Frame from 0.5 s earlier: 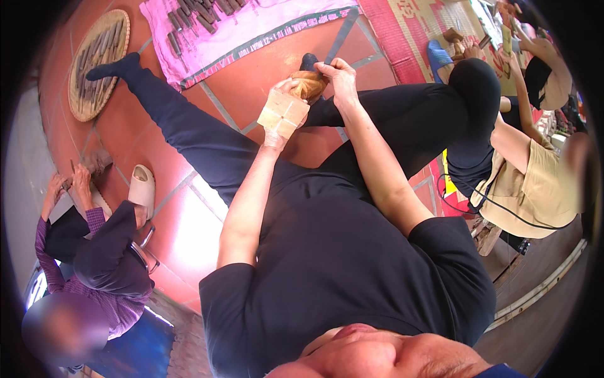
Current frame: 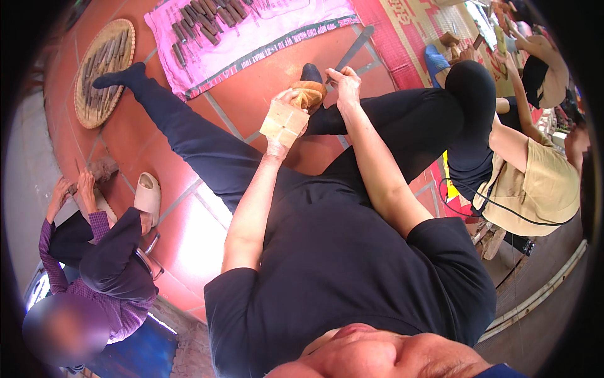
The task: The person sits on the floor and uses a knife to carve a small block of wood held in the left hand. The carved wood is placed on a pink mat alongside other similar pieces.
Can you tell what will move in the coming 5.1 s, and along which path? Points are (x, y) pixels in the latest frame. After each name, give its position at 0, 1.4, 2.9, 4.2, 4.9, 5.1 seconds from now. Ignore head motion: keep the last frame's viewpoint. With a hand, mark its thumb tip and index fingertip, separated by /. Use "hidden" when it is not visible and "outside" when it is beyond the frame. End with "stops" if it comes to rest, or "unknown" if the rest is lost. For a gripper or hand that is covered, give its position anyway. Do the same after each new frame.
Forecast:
long flat metal carving knife: (348, 55) (360, 37) (345, 59) (341, 57) (339, 56) (350, 53)
right hand: (327, 69)/(335, 76) (332, 57)/(340, 62) (322, 78)/(322, 78) (322, 72)/(325, 73) (319, 72)/(324, 73) (325, 66)/(328, 67)

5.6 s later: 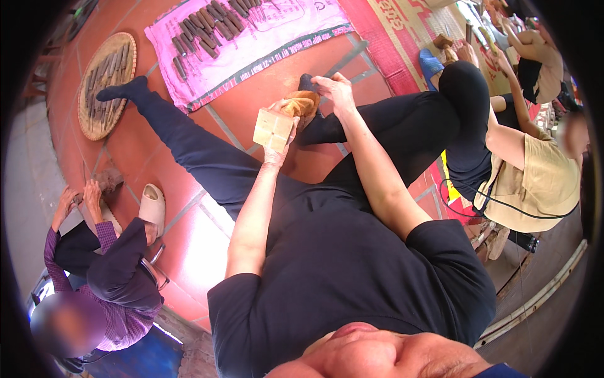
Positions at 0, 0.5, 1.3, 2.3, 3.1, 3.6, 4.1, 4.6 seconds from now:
carved wooden block with square base: (283, 120) (285, 120) (295, 120) (298, 120) (298, 120) (301, 120) stops
long flat metal carving knife: (340, 64) (329, 64) (324, 67) (337, 63) (329, 60) (317, 57) (307, 55) (313, 52)
left hand: (302, 117)/(289, 103) (305, 118)/(291, 103) (292, 119)/(291, 100) (285, 114)/(292, 101) stops
right hand: (319, 77)/(324, 80) (316, 82)/(323, 85) (313, 79)/(319, 82) (324, 73)/(330, 76) (316, 74)/(324, 77) (307, 78)/(314, 79) (302, 77)/(311, 80) (307, 77)/(313, 77)

